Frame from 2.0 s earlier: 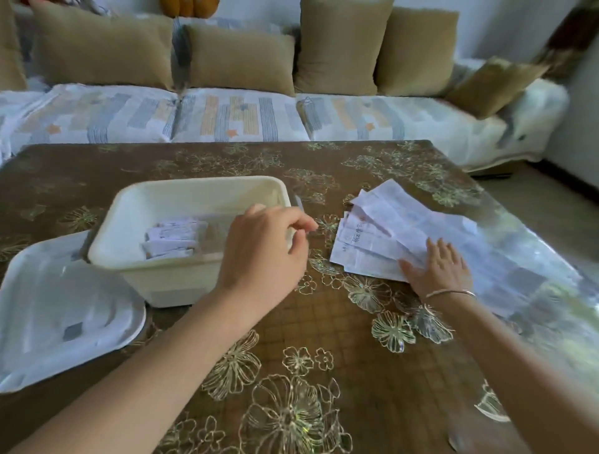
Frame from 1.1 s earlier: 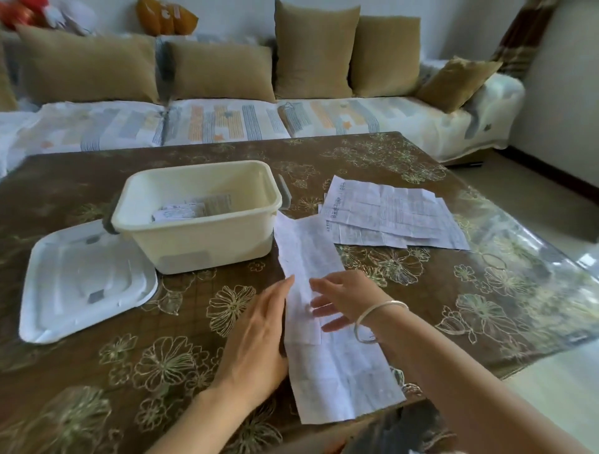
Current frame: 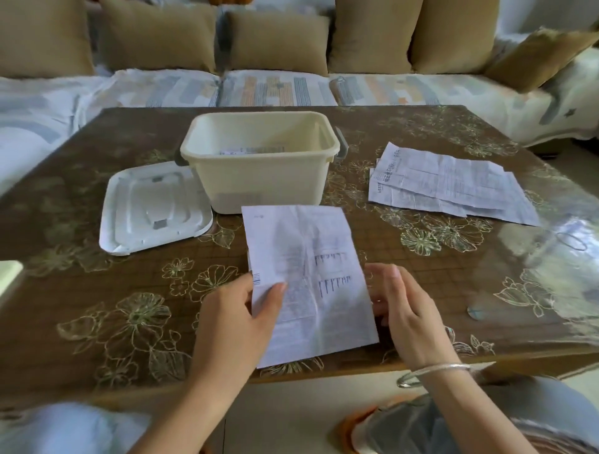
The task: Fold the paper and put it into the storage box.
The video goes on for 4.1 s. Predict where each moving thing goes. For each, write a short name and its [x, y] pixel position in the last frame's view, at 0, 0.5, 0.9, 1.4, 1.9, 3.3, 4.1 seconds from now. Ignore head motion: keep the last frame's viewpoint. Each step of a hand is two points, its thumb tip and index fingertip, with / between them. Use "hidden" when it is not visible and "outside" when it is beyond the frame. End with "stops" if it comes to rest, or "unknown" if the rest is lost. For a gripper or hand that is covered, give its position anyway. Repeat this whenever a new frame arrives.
long white printed leaflet: [309, 283] [307, 298] [307, 299] [303, 292] [307, 282] [299, 273] [301, 287]
left hand: [284, 282]/[274, 304] [284, 297]/[258, 268] [279, 303]/[291, 292] [284, 284]/[296, 291] [285, 291]/[271, 304] [255, 269]/[277, 267] [276, 283]/[272, 271]
right hand: [388, 269]/[362, 267] [343, 305]/[350, 269] [344, 312]/[341, 285] [342, 330]/[339, 328] [338, 279]/[342, 253] [316, 289]/[318, 285] [320, 277]/[321, 266]

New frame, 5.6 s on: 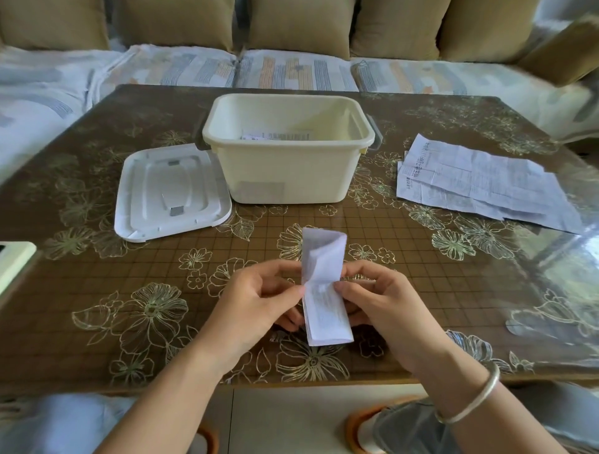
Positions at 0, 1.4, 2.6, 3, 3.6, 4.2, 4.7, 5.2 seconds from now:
long white printed leaflet: [324, 286] [309, 97] [266, 141] [247, 148] hidden hidden hidden hidden
wide white printed leaflet: [477, 174] [477, 174] [477, 174] [477, 174] [477, 174] [459, 181] [412, 232] [376, 240]
left hand: [303, 289]/[312, 270] [212, 72]/[226, 73] [254, 147]/[260, 161] [235, 94]/[254, 106] [310, 109]/[328, 113] [322, 212]/[343, 215] [373, 273]/[337, 198] [325, 233]/[307, 209]
right hand: [336, 281]/[330, 280] [316, 98]/[318, 88] [268, 143]/[270, 138] [255, 155]/[253, 155] [401, 139]/[397, 139] [456, 190]/[459, 187] [461, 246]/[470, 250] [434, 228]/[401, 227]

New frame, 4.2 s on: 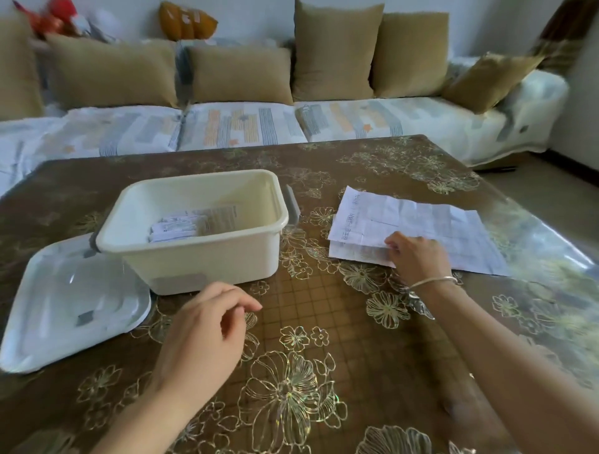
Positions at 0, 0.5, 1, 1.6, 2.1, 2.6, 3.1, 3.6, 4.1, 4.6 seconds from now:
wide white printed leaflet: [398, 223] [352, 291] [321, 301] [267, 351] [266, 352] [261, 348] [261, 349] [258, 346] [264, 372] [253, 384]
left hand: [240, 308]/[261, 310] [288, 387]/[254, 290] [219, 362]/[215, 316] [170, 429]/[186, 381] [146, 423]/[161, 407] [178, 398]/[144, 420] [181, 395]/[214, 375] [193, 412]/[200, 400] [196, 393]/[183, 354] [217, 438]/[211, 416]
right hand: [388, 244]/[392, 239] [381, 333]/[387, 341] [350, 318]/[323, 313] [343, 376]/[323, 337] [322, 381]/[314, 377] [303, 377]/[310, 348] outside/[260, 398] [270, 390]/[277, 393] [267, 387]/[278, 386] [258, 418]/[266, 392]

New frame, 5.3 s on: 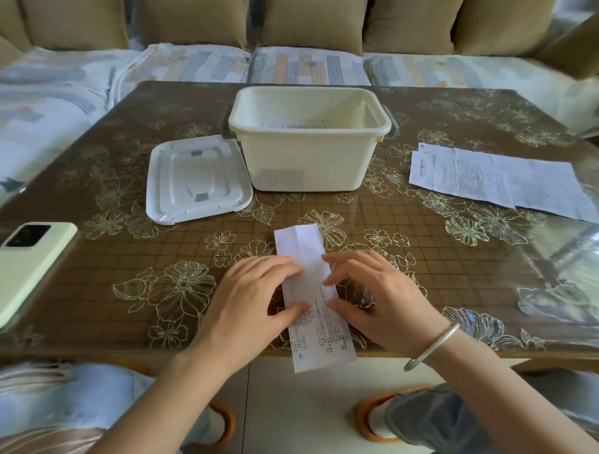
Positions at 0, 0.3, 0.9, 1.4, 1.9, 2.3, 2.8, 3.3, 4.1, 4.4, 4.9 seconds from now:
wide white printed leaflet: [314, 296] [311, 296] [313, 295] [311, 287] [309, 227] [315, 266] [315, 273] [315, 275] [312, 257] [307, 260] [309, 107]
left hand: [315, 307]/[303, 266] [318, 323]/[305, 261] [318, 324]/[305, 262] [320, 317]/[290, 243] [290, 245]/[289, 244] [304, 288]/[290, 300] [304, 291]/[273, 240] [316, 303]/[315, 277] [306, 259]/[302, 232] [307, 269]/[301, 258] [273, 103]/[283, 102]
right hand: [329, 300]/[325, 285] [314, 311]/[305, 256] [320, 267]/[326, 242] [312, 273]/[319, 272] [325, 220]/[323, 236] [325, 276]/[342, 277] [324, 283]/[336, 254] [327, 302]/[327, 291] [308, 255]/[307, 231] [312, 275]/[313, 256] [312, 106]/[313, 102]

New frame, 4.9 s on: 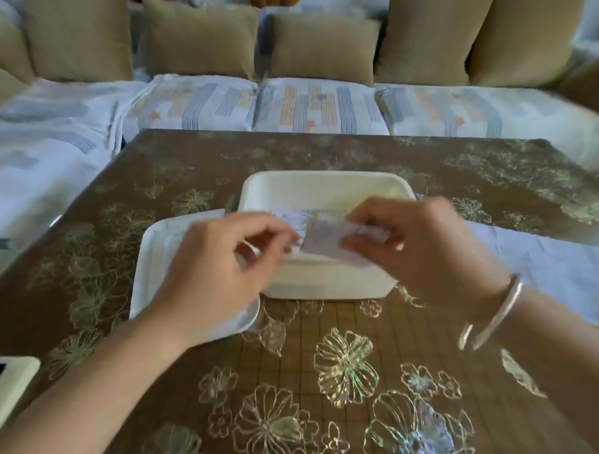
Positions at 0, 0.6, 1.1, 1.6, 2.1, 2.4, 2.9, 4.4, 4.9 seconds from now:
wide white printed leaflet: [337, 240] [309, 226] [302, 228] [302, 229] [294, 232] [271, 231] hidden hidden hidden
small white printed leaflet: [529, 257] [529, 257] [529, 257] [529, 257] [529, 257] [529, 257] [529, 257] [346, 399] [335, 384]
left hand: [290, 239]/[302, 236] [267, 222]/[291, 235] [269, 223]/[284, 234] [271, 227]/[286, 235] [277, 219]/[285, 235] [223, 192]/[258, 200] [332, 223]/[367, 240] outside/[317, 378] outside/[298, 448]
right hand: [341, 240]/[342, 232] [310, 220]/[311, 218] [311, 218]/[313, 214] [312, 221]/[313, 215] [286, 220]/[291, 216] [279, 230]/[273, 231] [454, 208]/[436, 204] [403, 430]/[391, 432] outside

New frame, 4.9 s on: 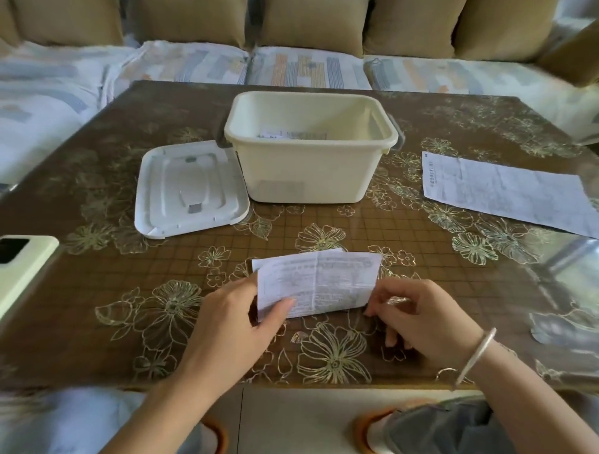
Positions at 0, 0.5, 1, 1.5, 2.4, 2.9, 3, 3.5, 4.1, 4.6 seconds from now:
small white printed leaflet: [316, 282] [305, 281] [303, 278] [307, 296] [306, 295] [289, 292] [282, 291] [274, 302] [287, 243] [301, 118]
left hand: [296, 298]/[281, 293] [284, 302]/[275, 244] [280, 298]/[299, 289] [285, 292]/[278, 266] [295, 297]/[293, 287] [303, 304]/[294, 294] [300, 305]/[288, 283] [258, 319]/[263, 309] [274, 242]/[273, 236] [264, 60]/[273, 72]
right hand: [373, 303]/[364, 312] [340, 292]/[365, 283] [330, 298]/[325, 287] [337, 281]/[335, 277] [321, 296]/[327, 269] [298, 304]/[296, 290] [297, 314]/[287, 290] [289, 310]/[285, 306] [282, 230]/[281, 228] [296, 103]/[298, 102]

